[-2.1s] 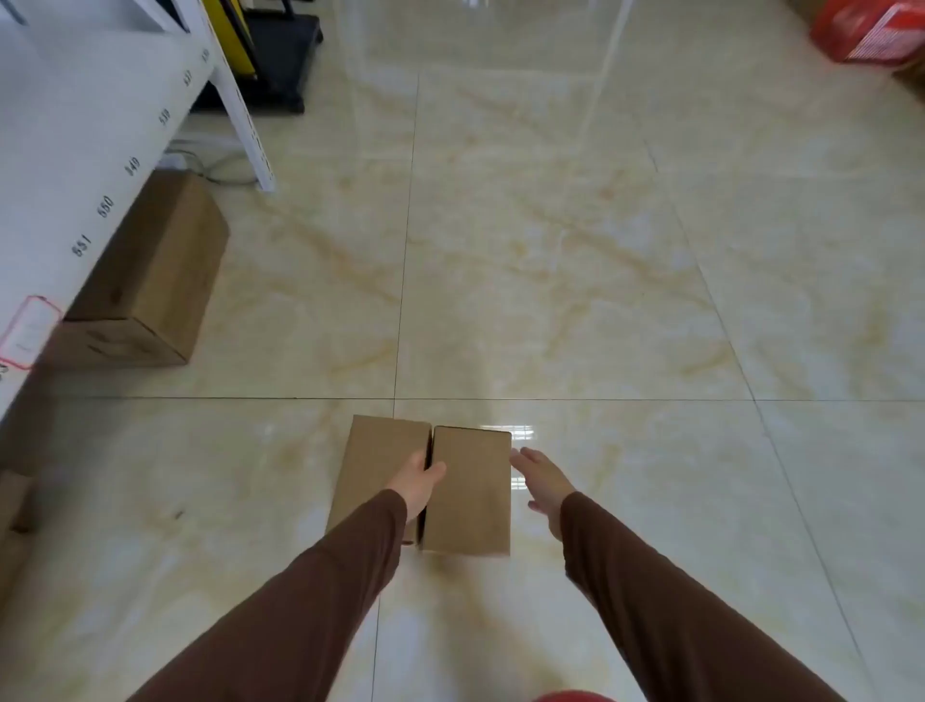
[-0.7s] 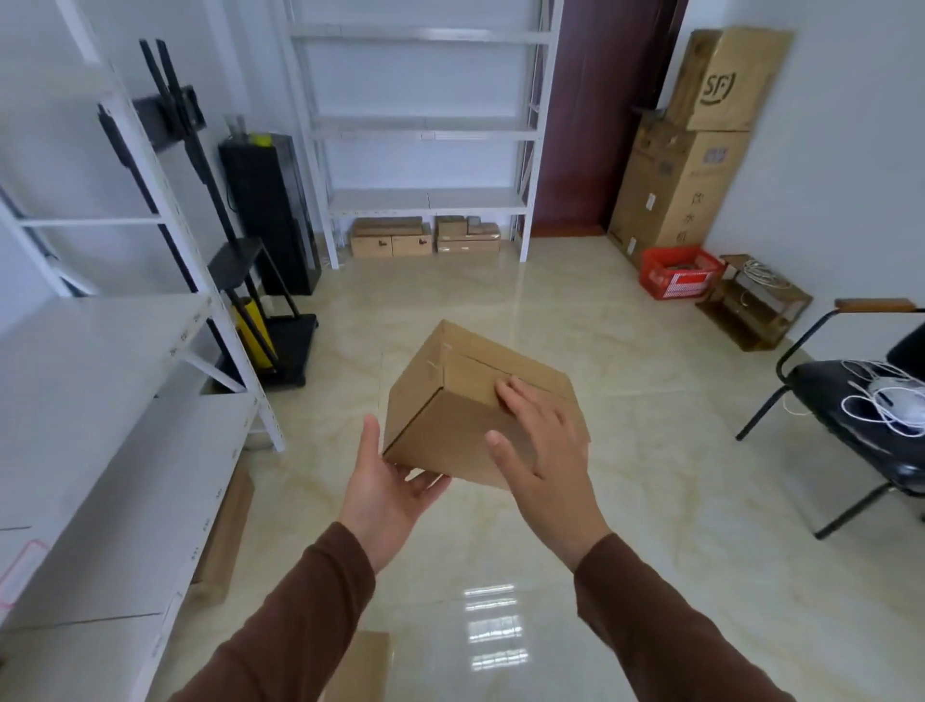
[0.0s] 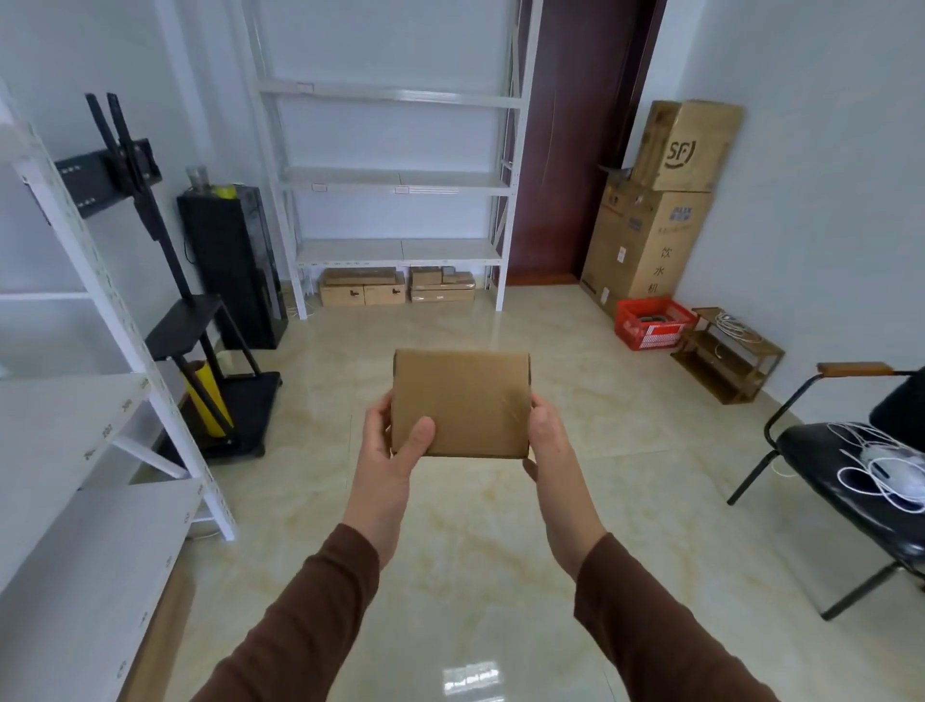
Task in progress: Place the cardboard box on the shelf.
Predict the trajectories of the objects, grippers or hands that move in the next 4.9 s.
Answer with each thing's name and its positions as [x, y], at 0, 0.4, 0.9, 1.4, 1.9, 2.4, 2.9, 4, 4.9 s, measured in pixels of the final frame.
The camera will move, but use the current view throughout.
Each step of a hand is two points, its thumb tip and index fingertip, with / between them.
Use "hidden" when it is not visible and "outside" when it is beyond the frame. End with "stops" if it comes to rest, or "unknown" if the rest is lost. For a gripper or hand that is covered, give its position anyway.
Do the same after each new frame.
small cardboard box with shipping label: [461, 404] [497, 348] [467, 281] [418, 230] [403, 199] [359, 159] [345, 123] [305, 59] [307, 62]
left hand: [435, 414]/[410, 386] [488, 361]/[461, 330] [443, 275]/[458, 283] [401, 224]/[384, 221] [385, 185]/[385, 193] [342, 157]/[341, 164] [333, 130]/[331, 127] [296, 55]/[292, 54] [288, 59]/[281, 56]
right hand: [532, 403]/[513, 387] [552, 320]/[526, 336] [504, 260]/[492, 273] [434, 230]/[434, 225] [418, 196]/[420, 203] [371, 155]/[371, 169] [359, 124]/[358, 128] [314, 60]/[317, 61] [310, 61]/[314, 51]

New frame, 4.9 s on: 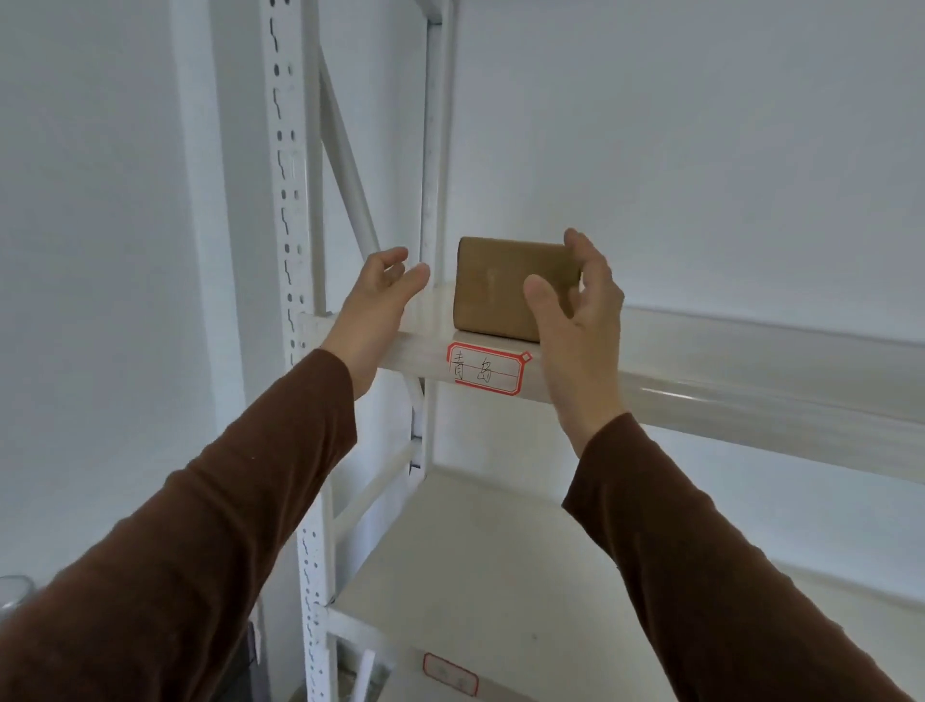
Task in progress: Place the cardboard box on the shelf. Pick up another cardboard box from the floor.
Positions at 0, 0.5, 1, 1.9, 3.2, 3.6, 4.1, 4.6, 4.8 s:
small cardboard box with shipping label: [515, 290] [498, 326] stops
left hand: [428, 261]/[412, 248] outside unknown
right hand: [536, 277]/[570, 231] [135, 663]/[113, 677] unknown

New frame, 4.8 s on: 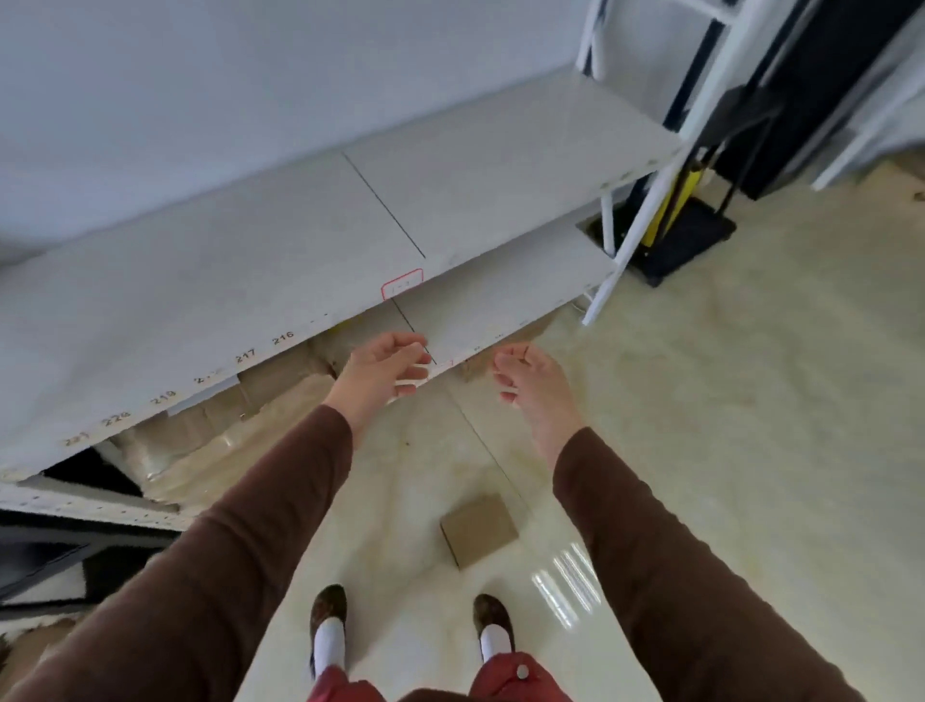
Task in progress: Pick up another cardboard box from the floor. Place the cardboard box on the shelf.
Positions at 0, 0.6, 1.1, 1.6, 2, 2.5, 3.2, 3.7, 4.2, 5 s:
small cardboard box with shipping label: [478, 530] [478, 530] [478, 530] [478, 530] [485, 518] [550, 482] outside outside outside outside
left hand: [411, 357]/[423, 355] [446, 430]/[456, 429] [463, 500]/[468, 493] [468, 513]/[466, 498] [472, 516]/[475, 510] [514, 485]/[514, 470] outside outside outside outside
right hand: [497, 359]/[495, 355] [520, 474]/[528, 467] [509, 531]/[517, 532] [495, 538]/[503, 544] [489, 533]/[493, 539] [560, 521]/[575, 511] outside outside outside outside

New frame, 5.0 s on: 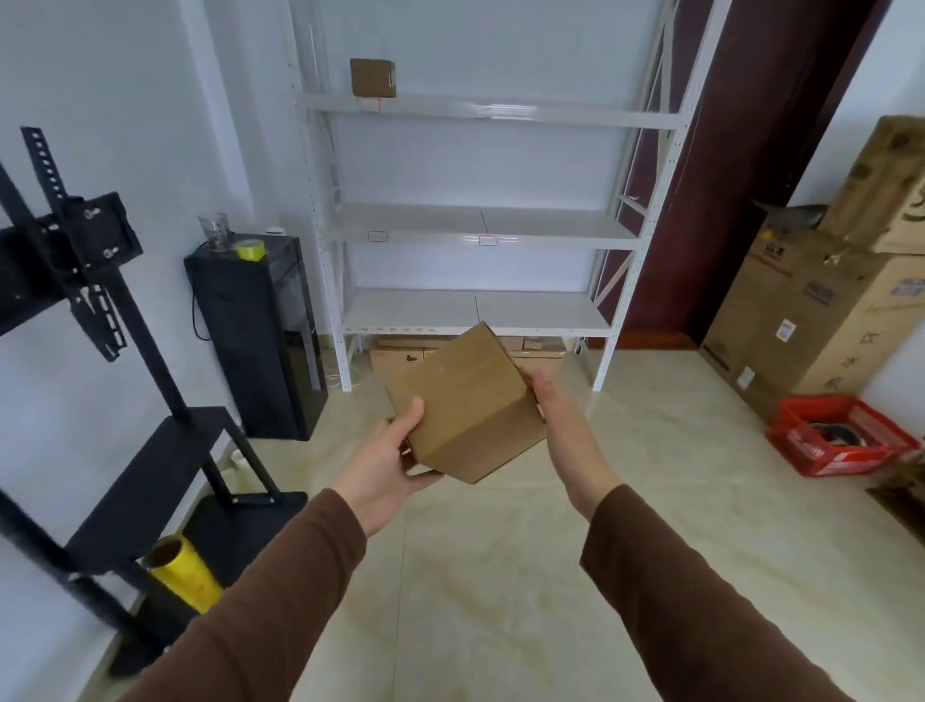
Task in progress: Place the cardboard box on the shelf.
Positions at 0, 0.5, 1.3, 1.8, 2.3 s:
small cardboard box with shipping label: [465, 404] [489, 277] [409, 194] [403, 184] [381, 180]
left hand: [426, 404]/[431, 404] [477, 291]/[456, 272] [400, 207]/[393, 201] [394, 197]/[388, 199] [372, 194]/[368, 197]
right hand: [542, 366]/[505, 367] [523, 276]/[514, 286] [431, 210]/[434, 210] [419, 196]/[424, 199] [396, 196]/[397, 199]

